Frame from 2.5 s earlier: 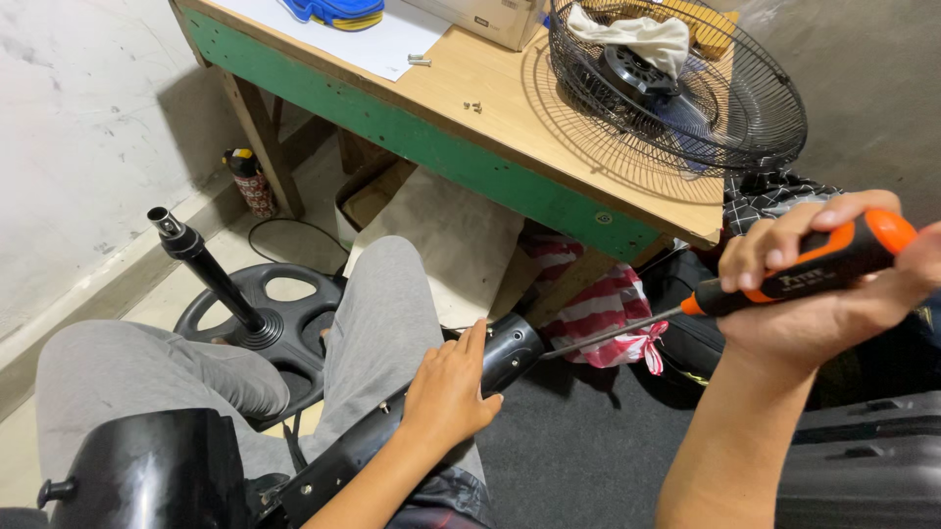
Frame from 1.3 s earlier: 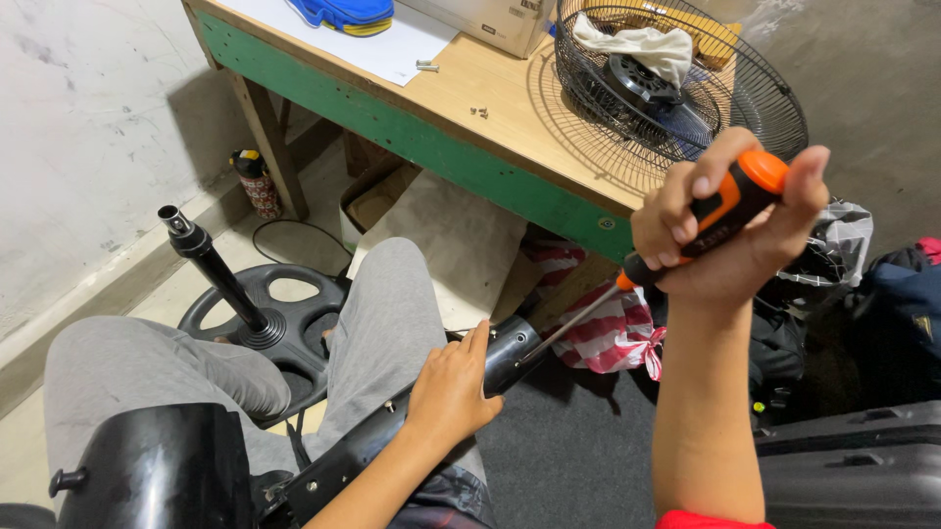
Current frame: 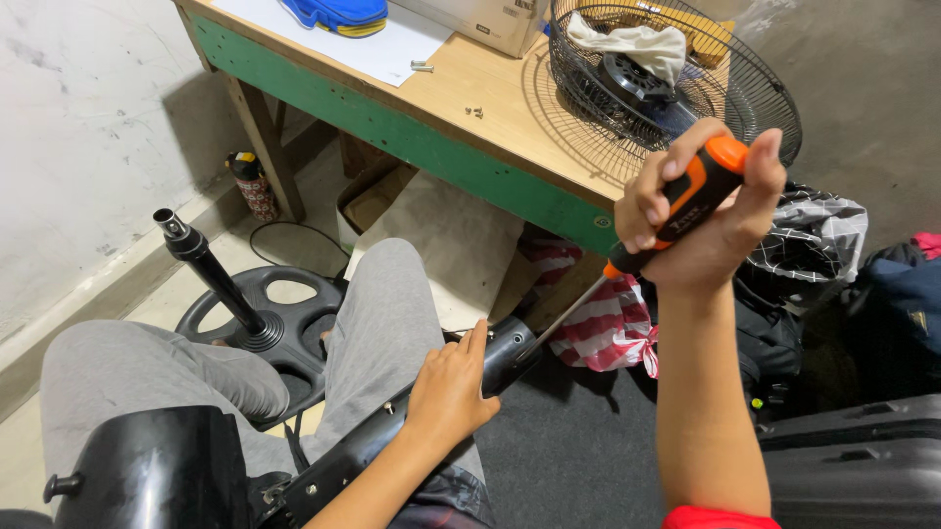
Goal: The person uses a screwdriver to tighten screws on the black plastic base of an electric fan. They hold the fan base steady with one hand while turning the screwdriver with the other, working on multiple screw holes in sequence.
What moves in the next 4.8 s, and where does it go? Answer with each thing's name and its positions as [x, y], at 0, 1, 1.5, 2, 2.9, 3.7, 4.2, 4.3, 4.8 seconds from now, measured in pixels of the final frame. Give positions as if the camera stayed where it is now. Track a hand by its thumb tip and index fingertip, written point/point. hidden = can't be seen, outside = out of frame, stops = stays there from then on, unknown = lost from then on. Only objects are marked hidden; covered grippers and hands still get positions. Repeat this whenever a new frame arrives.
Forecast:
orange and black screwdriver: [669, 217] [656, 261] [676, 241] [671, 233] [684, 237] [658, 230] [680, 246] [671, 240] [692, 250]
right hand: [794, 135]/[680, 177] [723, 189]/[684, 209] [750, 257]/[703, 244] [688, 232]/[664, 226] [703, 230]/[669, 253] [651, 214]/[644, 242] [669, 189]/[679, 209] [694, 189]/[669, 197] [768, 264]/[710, 241]

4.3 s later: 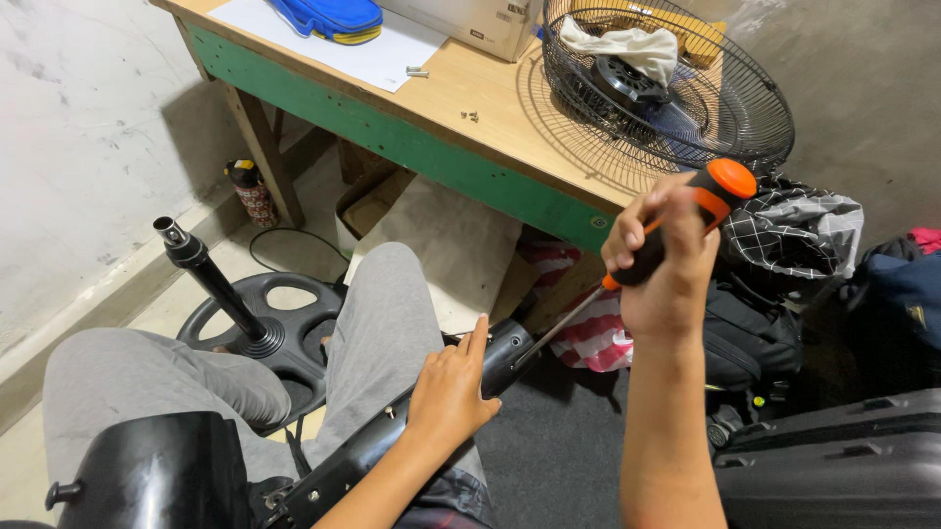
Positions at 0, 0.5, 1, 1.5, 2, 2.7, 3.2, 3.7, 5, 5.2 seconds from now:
orange and black screwdriver: [665, 238] [686, 247] [686, 261] [679, 233] [648, 240] [650, 219] [666, 245] [658, 222] [676, 197] [663, 186]
left hand: [493, 409]/[477, 316] [495, 410]/[474, 315] [491, 405]/[475, 313] [496, 408]/[474, 314] [493, 407]/[477, 312] [488, 407]/[475, 316] [491, 406]/[470, 312] [491, 406]/[472, 312] [498, 410]/[487, 335] [502, 409]/[485, 331]
right hand: [685, 188]/[662, 195] [760, 259]/[703, 238] [696, 208]/[687, 218] [700, 251]/[674, 258] [619, 197]/[620, 228] [700, 234]/[654, 227] [759, 245]/[664, 205] [714, 236]/[658, 225] [778, 184]/[668, 209] [774, 173]/[662, 180]

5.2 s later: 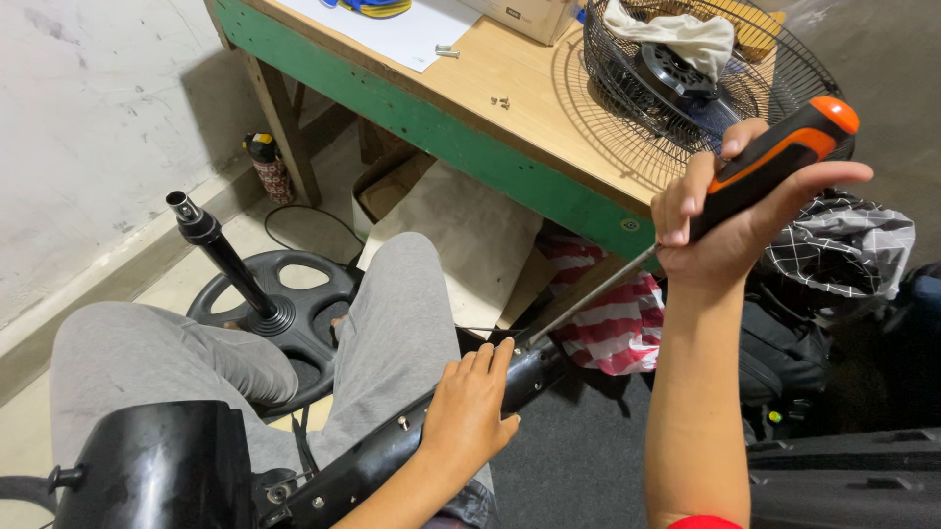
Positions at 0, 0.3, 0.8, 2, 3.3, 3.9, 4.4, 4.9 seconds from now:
orange and black screwdriver: [720, 203] [713, 196] [752, 217] [578, 355] [583, 352] [583, 352] [590, 351] [591, 350]
black fan column with motor housing: [382, 451] [383, 451] [382, 452] [433, 441] stops
left hand: [515, 423]/[503, 339] [515, 423]/[508, 346] [514, 425]/[511, 348] [518, 348]/[519, 341] [517, 351]/[513, 351] [515, 351]/[506, 353] [516, 354]/[514, 359] [513, 350]/[513, 355]
right hand: [861, 199]/[719, 196] [851, 188]/[712, 188] [860, 189]/[746, 199] [548, 352]/[557, 346] [549, 352]/[562, 342] [549, 349]/[561, 342] [552, 352]/[566, 341] [555, 353]/[569, 339]

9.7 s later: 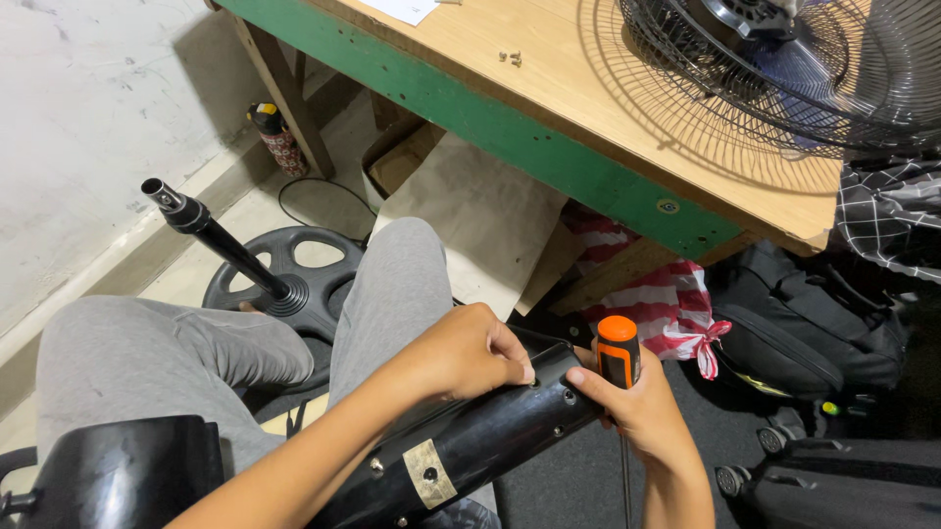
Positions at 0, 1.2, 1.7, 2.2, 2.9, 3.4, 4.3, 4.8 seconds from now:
orange and black screwdriver: [619, 372] [619, 370] [611, 366] [589, 359] [651, 339] [931, 301] [820, 264] [785, 266]
black fan column with motor housing: [419, 476] [418, 478] [419, 476] [425, 481] [424, 486] [424, 489] [417, 498] [418, 496]
left hand: [524, 378]/[523, 372] [529, 377]/[521, 382] [529, 378]/[518, 354] [528, 380]/[525, 353] [531, 447]/[523, 345] [533, 438]/[515, 359] [532, 439]/[513, 375] [532, 439]/[513, 375]
right hand: [573, 374]/[590, 366] [574, 374]/[588, 359] [565, 370]/[569, 354] [550, 360]/[567, 347] [652, 327]/[654, 305] outside outside/[875, 211] outside/[815, 218]

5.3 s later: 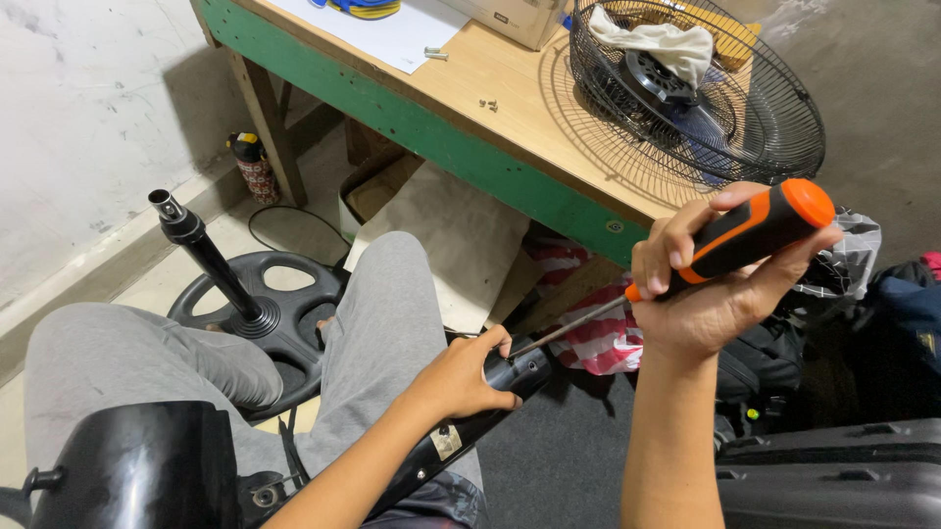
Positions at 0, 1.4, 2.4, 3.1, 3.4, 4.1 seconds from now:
orange and black screwdriver: [703, 257] [687, 265] [685, 268] [680, 261] [688, 254] [693, 263]
left hand: [515, 407]/[499, 357] [518, 405]/[502, 346] [522, 404]/[512, 351] [515, 364]/[519, 364] [517, 370]/[525, 366] [526, 395]/[520, 362]
right hand: [854, 245]/[712, 227] [766, 258]/[750, 215] [804, 251]/[766, 198] [746, 267]/[692, 197] [685, 282]/[715, 211] [687, 288]/[709, 207]

